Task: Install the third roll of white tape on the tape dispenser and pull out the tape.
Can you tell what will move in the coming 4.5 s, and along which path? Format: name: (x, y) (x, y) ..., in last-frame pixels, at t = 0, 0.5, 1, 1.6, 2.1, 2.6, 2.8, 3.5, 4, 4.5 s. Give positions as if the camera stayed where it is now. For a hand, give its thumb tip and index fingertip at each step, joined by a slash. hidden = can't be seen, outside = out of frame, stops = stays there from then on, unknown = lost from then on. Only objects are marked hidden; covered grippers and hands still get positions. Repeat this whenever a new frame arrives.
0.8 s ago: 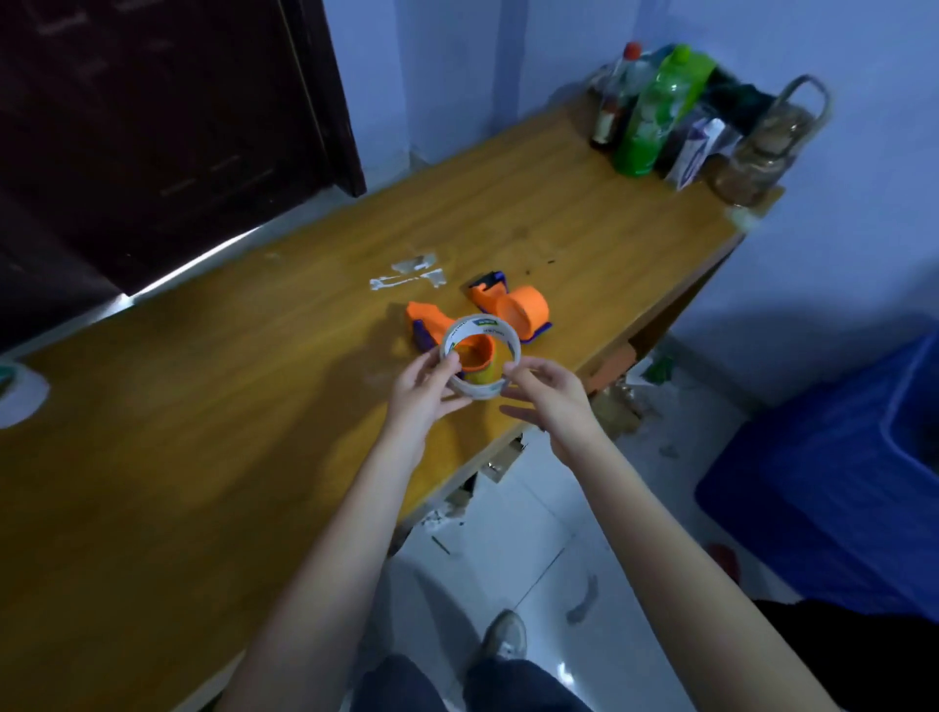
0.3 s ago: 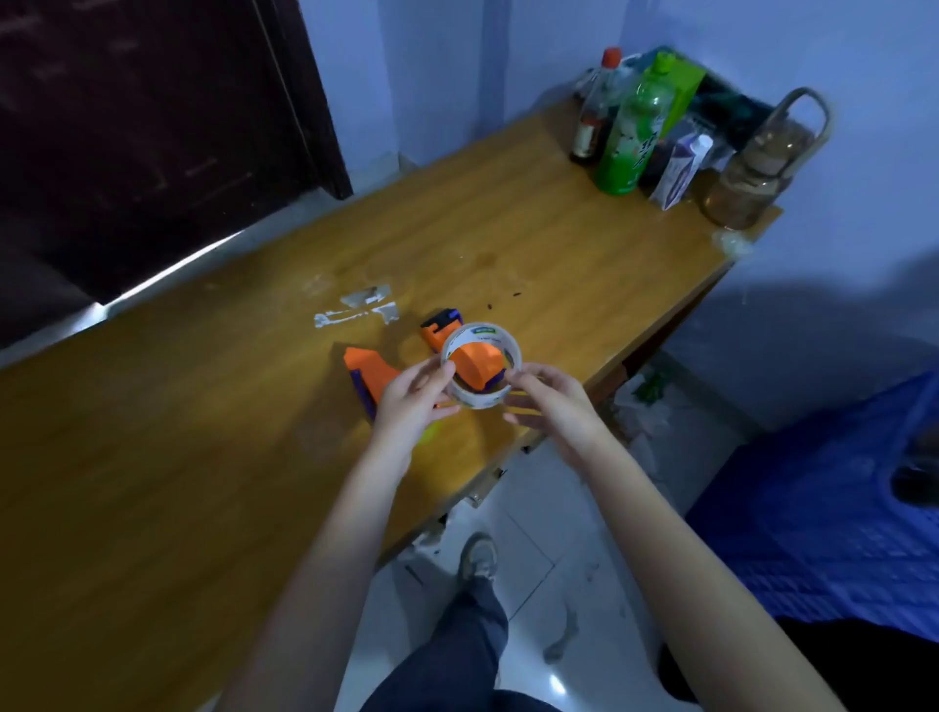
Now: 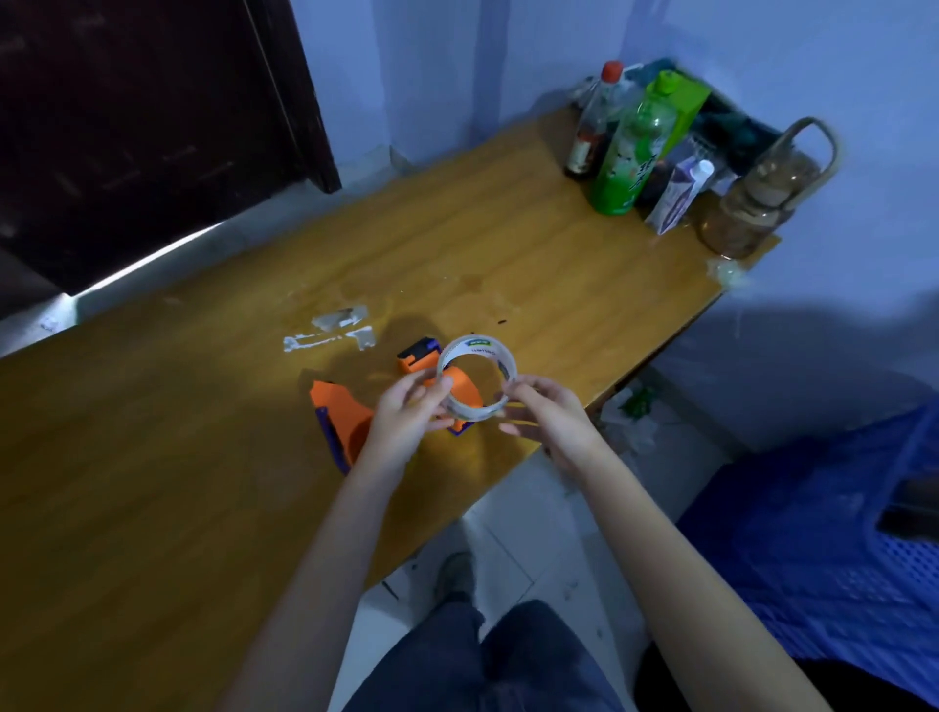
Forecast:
white tape roll: (477, 377) (480, 347) (492, 334) (492, 333) (475, 351) (471, 363) (459, 368) (452, 370) (461, 351) (479, 359)
orange and blue tape dispenser: (443, 383) (443, 383) (447, 383) (451, 365) (455, 358) (451, 348) (441, 349) (446, 354) (461, 350) (465, 358)
left hand: (448, 379)/(442, 368) (457, 348)/(445, 343) (471, 362)/(448, 397) (451, 359)/(445, 371) (431, 370)/(455, 371) (447, 366)/(452, 363) (434, 366)/(444, 364) (437, 327)/(437, 335) (507, 384)/(455, 313) (509, 374)/(499, 376)
right hand: (500, 384)/(500, 384) (502, 349)/(498, 347) (518, 333)/(507, 339) (518, 333)/(511, 339) (503, 347)/(492, 356) (493, 351)/(497, 372) (492, 313)/(502, 291) (454, 367)/(439, 354) (460, 361)/(449, 367) (469, 374)/(466, 376)

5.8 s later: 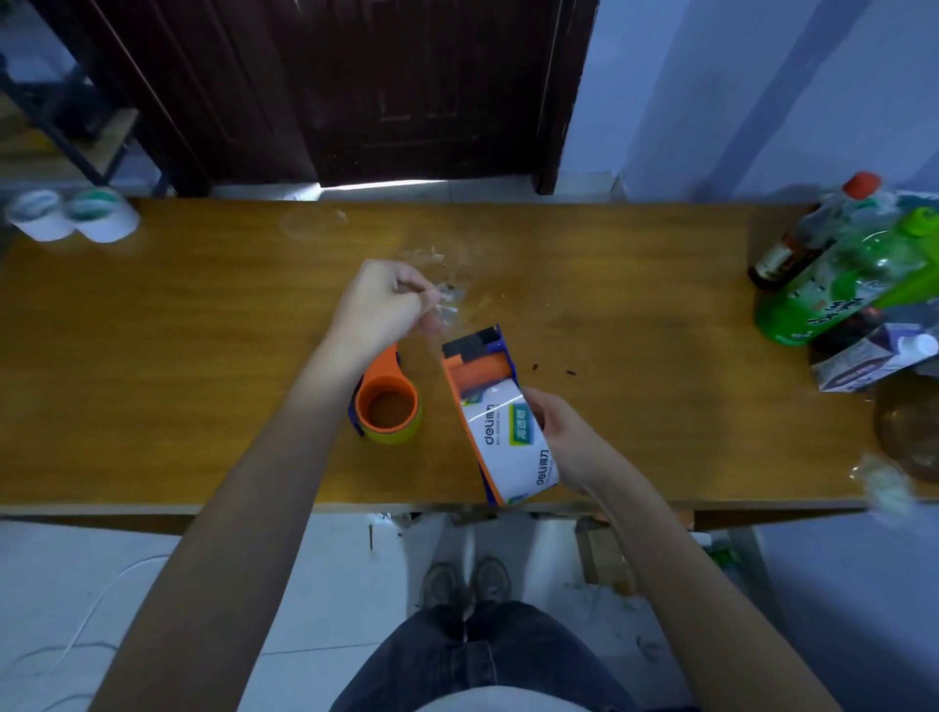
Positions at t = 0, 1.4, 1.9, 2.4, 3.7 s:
white tape roll: (509, 440) hidden (520, 426) (493, 404) (471, 411)
orange and blue tape dispenser: (491, 410) hidden (484, 396) (471, 374) (470, 382)

